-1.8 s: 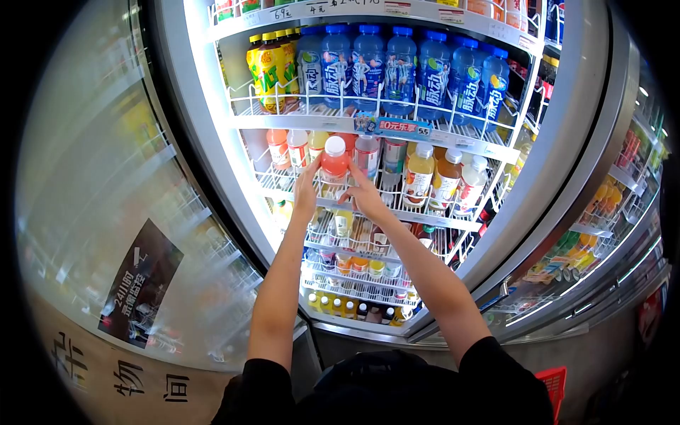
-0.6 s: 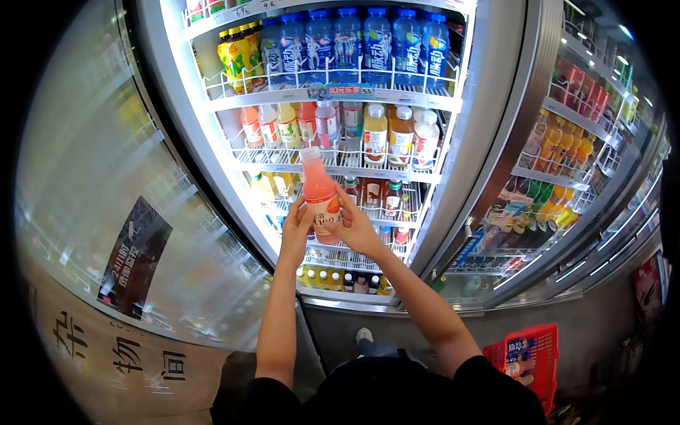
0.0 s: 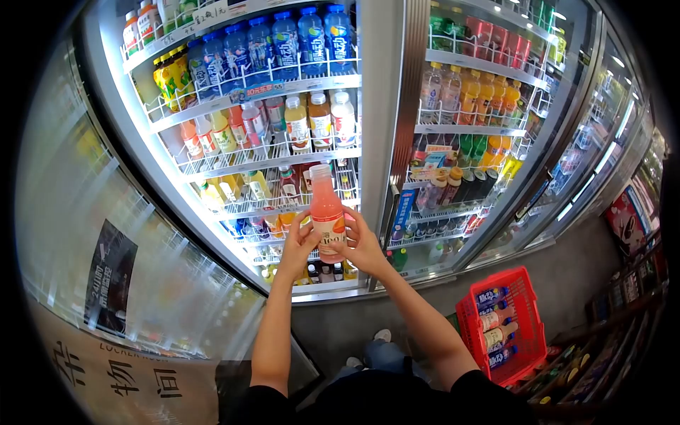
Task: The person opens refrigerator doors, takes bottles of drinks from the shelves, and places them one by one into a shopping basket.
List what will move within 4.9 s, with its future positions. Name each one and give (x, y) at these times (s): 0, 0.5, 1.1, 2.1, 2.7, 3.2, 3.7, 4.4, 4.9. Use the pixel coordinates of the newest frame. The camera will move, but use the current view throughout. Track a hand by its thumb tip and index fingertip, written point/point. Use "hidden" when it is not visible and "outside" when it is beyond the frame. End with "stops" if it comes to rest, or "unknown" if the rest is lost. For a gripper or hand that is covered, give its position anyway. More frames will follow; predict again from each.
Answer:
pink juice bottle with cream label: (328, 217) (393, 236) (483, 274) (507, 343) (500, 352) (506, 352) stops
glass refrigerator door with metal frame: (101, 223) (101, 223) (101, 223) (101, 223) (101, 223) (101, 223) (101, 223) (101, 223) (270, 138)
left hand: (319, 231)/(311, 210) (388, 252)/(379, 231) (483, 279)/(481, 266) (506, 341)/(507, 340) (503, 348)/(501, 348) (514, 347)/(512, 345) (481, 323)/(483, 319) (368, 215)/(364, 212) (372, 185)/(376, 202)
right hand: (332, 244)/(343, 207) (402, 264)/(414, 231) (489, 293)/(505, 273) (508, 347)/(519, 349) (500, 353)/(509, 357) (513, 358)/(521, 355) (525, 334)/(528, 324) (421, 231)/(413, 223) (411, 224)/(405, 217)

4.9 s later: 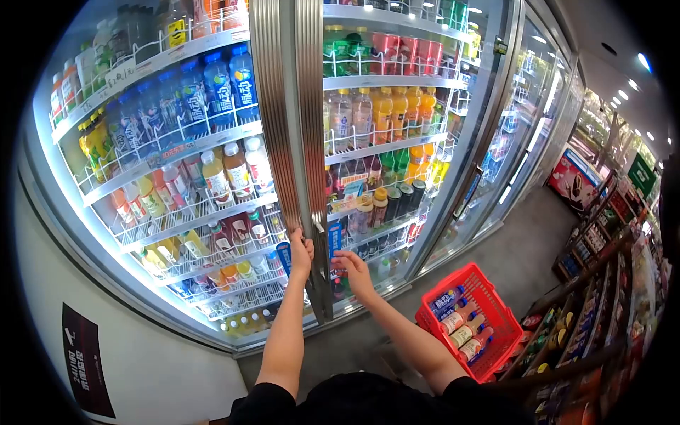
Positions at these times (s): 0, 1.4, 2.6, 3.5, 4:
glass refrigerator door with metal frame: (191, 202) (55, 310) stops
left hand: (297, 230)/(305, 246) (368, 367)/(365, 361) (209, 350)/(212, 341) (152, 241)/(161, 239) (155, 185)/(167, 182)
right hand: (344, 260)/(336, 255) (378, 335)/(364, 330) (292, 308)/(280, 302) (191, 214)/(188, 209) (180, 190)/(184, 177)

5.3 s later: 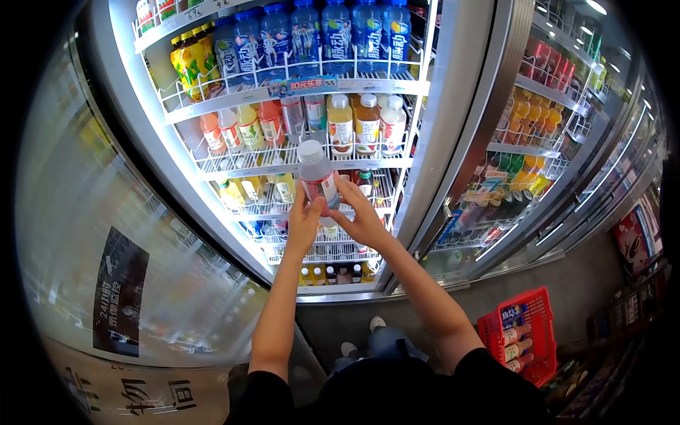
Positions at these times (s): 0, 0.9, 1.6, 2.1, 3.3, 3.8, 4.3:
clear bottle with pink and white label: (318, 181) (500, 286) (540, 356) (532, 370) (525, 376) stops
left hand: (321, 199)/(310, 176) (492, 299)/(487, 280) (539, 361)/(540, 354) (531, 374)/(530, 372) (526, 363)/(526, 365) (531, 317)/(533, 315) (439, 252)/(425, 243)
right hand: (331, 215)/(334, 177) (503, 315)/(520, 286) (536, 368)/(548, 360) (527, 379)/(535, 378) (519, 373)/(526, 371) (545, 332)/(545, 323) (493, 272)/(485, 262)

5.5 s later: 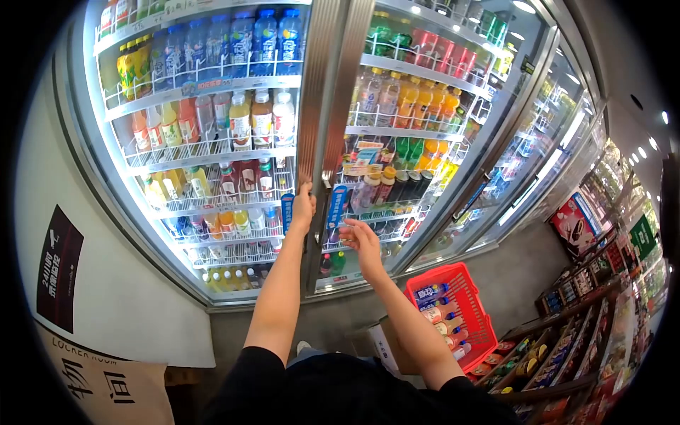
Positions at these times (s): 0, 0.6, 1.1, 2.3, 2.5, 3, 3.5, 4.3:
glass refrigerator door with metal frame: (207, 154) (242, 249) (51, 222) stops
left hand: (308, 183)/(309, 203) (306, 264)/(308, 287) (341, 317)/(336, 316) (211, 242)/(216, 239) (211, 197)/(216, 197) (194, 146)/(201, 147) (229, 120)/(229, 114) (233, 120)/(229, 105)
right hand: (357, 226)/(347, 222) (364, 260)/(351, 255) (359, 277)/(344, 271) (309, 223)/(294, 218) (285, 193)/(273, 188) (252, 132)/(248, 132) (248, 124)/(248, 114) (251, 133)/(249, 114)

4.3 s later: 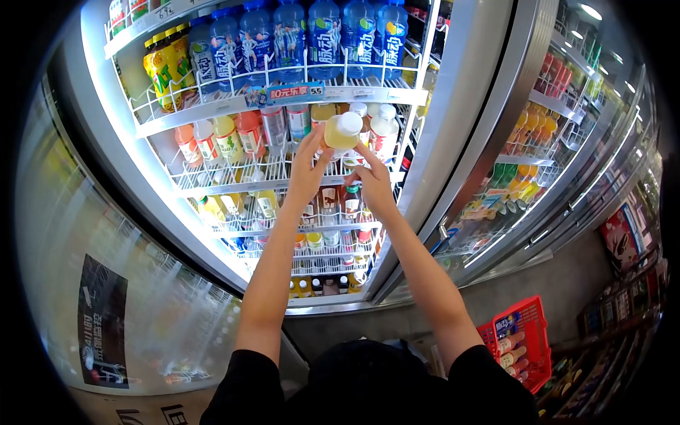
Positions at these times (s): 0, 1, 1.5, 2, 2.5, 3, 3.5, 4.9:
pale yellow tea bottle with white cap: (341, 138) (457, 250) (528, 324) (540, 354) (526, 343) (512, 331) stops
left hand: (330, 149)/(321, 125) (456, 255)/(447, 230) (530, 325)/(530, 308) (542, 352)/(546, 340) (529, 340)/(531, 331) (514, 326)/(514, 324) (512, 332)/(515, 326) (460, 322)/(458, 310)
right hand: (357, 169)/(353, 141) (468, 280)/(486, 242) (530, 346)/(548, 324) (539, 369)/(555, 355) (529, 352)/(538, 345) (514, 335)/(518, 333) (516, 338)/(519, 337) (511, 317)/(502, 307)

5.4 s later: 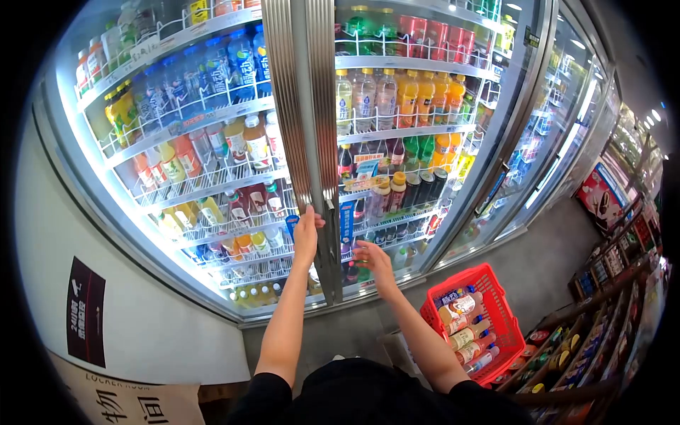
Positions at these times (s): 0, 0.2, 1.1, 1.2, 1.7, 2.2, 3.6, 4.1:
glass refrigerator door with metal frame: (202, 175) (204, 168) (212, 193) (211, 192) (209, 270) (94, 284) stops
left hand: (308, 212)/(316, 218) (312, 201)/(321, 223) (314, 209)/(316, 231) (314, 218)/(316, 242) (301, 306)/(306, 326) (305, 409)/(298, 404) (205, 339)/(212, 328) (213, 265)/(220, 259)
right hand: (374, 247)/(361, 243) (366, 238)/(353, 236) (385, 287)/(371, 281) (386, 284)/(373, 278) (385, 314)/(371, 307) (350, 341)/(334, 333) (275, 317)/(266, 309) (272, 255)/(267, 248)

